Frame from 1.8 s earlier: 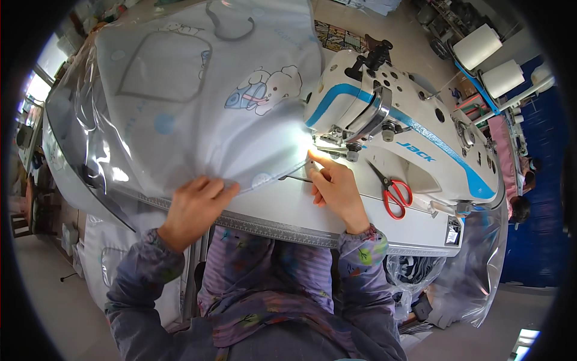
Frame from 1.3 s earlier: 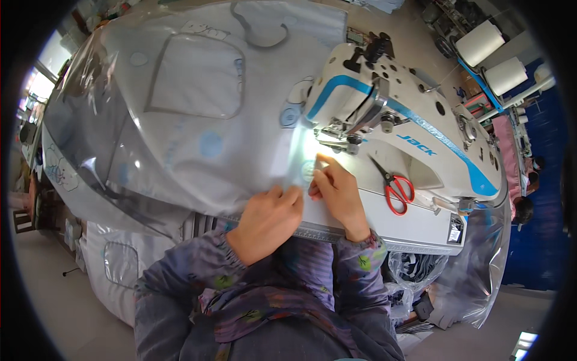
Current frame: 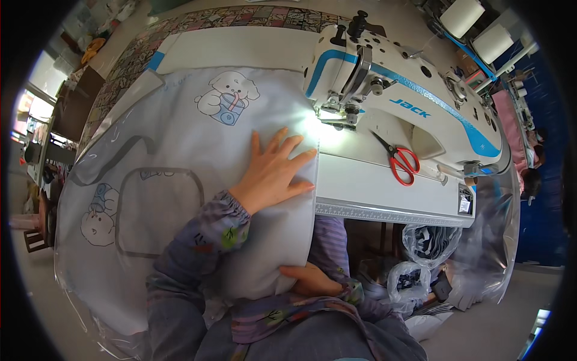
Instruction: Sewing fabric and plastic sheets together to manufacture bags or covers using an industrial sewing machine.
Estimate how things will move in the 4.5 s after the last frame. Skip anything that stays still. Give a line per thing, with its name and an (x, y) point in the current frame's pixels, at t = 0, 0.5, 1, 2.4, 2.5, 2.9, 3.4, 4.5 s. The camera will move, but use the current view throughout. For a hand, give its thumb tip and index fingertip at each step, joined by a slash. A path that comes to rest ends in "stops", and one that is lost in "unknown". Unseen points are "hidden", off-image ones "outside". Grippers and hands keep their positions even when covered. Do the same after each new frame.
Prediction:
large grey puppy-print fabric and clear plastic cover: (189, 180) (205, 159) (206, 151) (193, 163) (193, 163) (193, 163) (193, 163) (188, 163)
short grey strap with black buckle prong: hidden hidden hidden (398, 252) (379, 244) (333, 180) (327, 174) (316, 144)
short grey strap with black buckle: hidden hidden hidden (388, 260) (388, 240) (388, 207) (385, 159) (385, 159)
left hand: (307, 186)/(312, 153) (288, 149)/(297, 133) (272, 143)/(280, 129) (358, 237)/(372, 220) (365, 243)/(365, 238) (323, 168)/(329, 173) (323, 165)/(322, 172) (306, 145)/(308, 140)
right hand: (279, 267)/(264, 257) (295, 236)/(286, 228) (383, 314)/(383, 318) (392, 268)/(393, 269) (375, 237)/(380, 238) (371, 153)/(378, 144) (341, 174)/(339, 168) (318, 146)/(322, 151)

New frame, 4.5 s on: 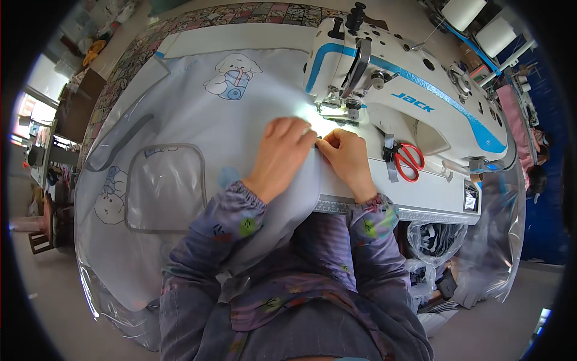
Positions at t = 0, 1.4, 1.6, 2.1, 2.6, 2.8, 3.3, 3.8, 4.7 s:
large grey puppy-print fabric and clear plastic cover: (189, 162) (202, 142) (208, 133) (215, 127) (217, 126) (217, 128) (228, 140) (199, 142) (195, 143)
short grey strap with black buckle prong: (317, 141) hidden hidden hidden hidden hidden (296, 109) stops
small white label: hidden hidden hidden (468, 200) (468, 201) (468, 202) (399, 177) (314, 132) (320, 125)
left hand: (307, 143)/(309, 137) (307, 138)/(307, 120) (304, 134)/(304, 120) (303, 129)/(301, 119) (303, 130)/(301, 120) (303, 129)/(301, 120) (361, 171)/(362, 169) (307, 136)/(305, 127) (319, 150)/(318, 129)
right hand: (320, 143)/(325, 147) (338, 155)/(334, 141) (420, 184)/(421, 181) (459, 202)/(462, 206) (464, 202)/(462, 206) (464, 202)/(460, 206) (396, 194)/(399, 192) (319, 128)/(321, 135) (333, 133)/(325, 124)

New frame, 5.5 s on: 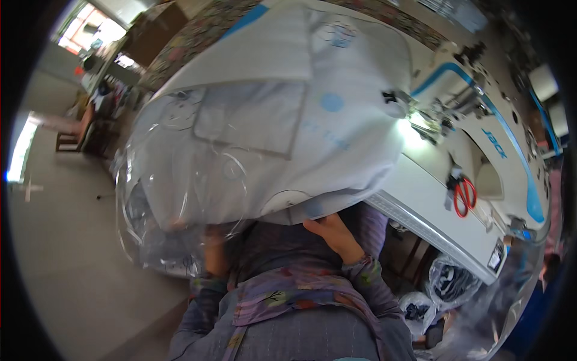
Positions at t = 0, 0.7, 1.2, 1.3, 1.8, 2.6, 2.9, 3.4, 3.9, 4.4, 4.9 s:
large grey puppy-print fabric and clear plastic cover: (266, 131) (294, 126) (301, 120) (303, 113) (305, 96) (281, 109) (273, 112) (269, 119) (277, 120) (271, 124) (278, 125)
short grey strap with black buckle prong: (394, 98) (398, 98) (399, 89) (401, 83) (410, 62) (402, 49) (397, 46) (396, 47) (396, 47) (394, 48) (400, 53)
left hand: (223, 237)/(222, 227) (146, 186)/(135, 171) (139, 179)/(129, 161) (142, 173)/(131, 155) (178, 152)/(161, 134) (205, 160)/(190, 157) (165, 182)/(145, 180) (150, 192)/(135, 186) (114, 218)/(106, 208) (112, 209)/(103, 197) (117, 200)/(108, 189)
right hand: (303, 225)/(304, 202) (385, 212)/(386, 190) (396, 144)/(402, 131) (396, 145)/(401, 131) (391, 151)/(400, 133) (375, 194)/(390, 156) (377, 200)/(391, 160) (346, 212)/(370, 164) (402, 150)/(401, 133) (387, 147)/(394, 131) (385, 141)/(396, 128)

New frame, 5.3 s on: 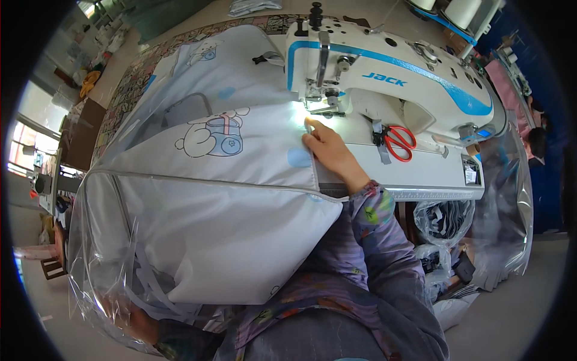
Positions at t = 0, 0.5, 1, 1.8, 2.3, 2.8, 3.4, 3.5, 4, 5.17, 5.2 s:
large grey puppy-print fabric and clear plastic cover: (198, 180) (198, 184) (195, 181) (190, 157) (190, 144) (189, 133) (190, 139) (189, 141) (192, 142) (184, 138) (185, 139)
short grey strap with black buckle prong: (263, 59) (259, 57) (256, 55) (256, 42) (258, 35) (269, 27) (301, 22) (300, 22) (301, 22) (288, 17) (287, 16)
left hand: (119, 297)/(107, 292) (121, 307)/(108, 305) (124, 300)/(109, 299) (117, 275)/(102, 266) (105, 248)/(88, 235) (87, 188)/(78, 172) (280, 133)/(283, 113) (288, 134)/(293, 115) (300, 132)/(299, 113) (249, 169)/(257, 164) (248, 165)/(255, 160)
right hand: (303, 137)/(305, 121) (307, 142)/(305, 124) (308, 149)/(307, 126) (312, 174)/(312, 147) (316, 166)/(311, 147) (319, 143)/(310, 130) (319, 133)/(310, 123) (318, 132)/(310, 122) (322, 129)/(313, 122) stops

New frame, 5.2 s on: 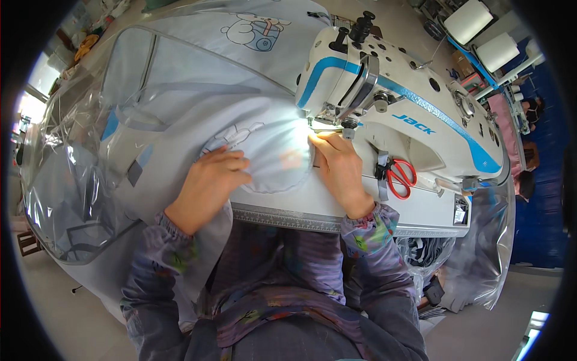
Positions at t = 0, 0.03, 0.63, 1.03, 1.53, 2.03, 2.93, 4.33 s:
large grey puppy-print fabric and clear plastic cover: (167, 140) (167, 140) (162, 133) (166, 138) (171, 143) (172, 157) (182, 171) (177, 137)
short grey strap with black buckle prong: (315, 14) (314, 14) (292, 3) hidden hidden hidden hidden hidden
left hand: (238, 186)/(246, 180) (236, 181)/(245, 176) (246, 158)/(254, 151) (275, 169)/(279, 157) (305, 170)/(300, 150) (307, 174)/(308, 145) (168, 120)/(156, 106) (137, 117)/(134, 110)
right hand: (321, 147)/(313, 137) (322, 148)/(313, 138) (323, 151)/(310, 137) (322, 152)/(310, 136) (258, 259)/(252, 250) (264, 292)/(257, 287) (269, 275)/(260, 261) (386, 299)/(390, 298)

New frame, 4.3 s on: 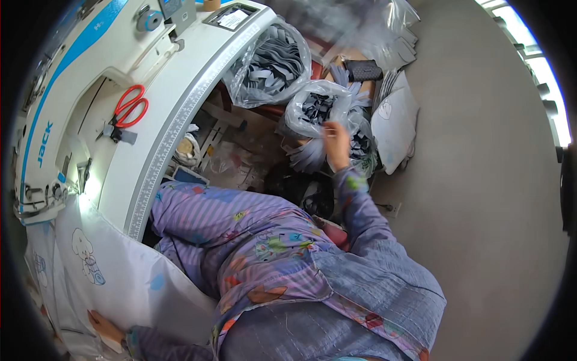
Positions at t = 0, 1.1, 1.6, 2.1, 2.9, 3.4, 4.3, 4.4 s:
large grey puppy-print fabric and clear plastic cover: (104, 284) (53, 310) (53, 310) (53, 310) (55, 307) (56, 304) (46, 279) (46, 278)
grey puppy-print pocket panel: (395, 122) (134, 262) (140, 283) (150, 276) (151, 277) (146, 273) (109, 271) (109, 271)
left hand: (90, 311)/(87, 311) (120, 344)/(116, 333) (83, 265)/(72, 254) (108, 216)/(91, 206) (107, 215)/(88, 206) (100, 208)/(85, 202) (90, 216)/(80, 206) (90, 217)/(81, 207)
right hand: (322, 134)/(324, 128) (155, 301)/(120, 288) (119, 251)/(101, 240) (174, 268)/(170, 260) (104, 198)/(94, 199) (100, 184)/(94, 185) (213, 213)/(212, 213) (220, 179)/(220, 178)

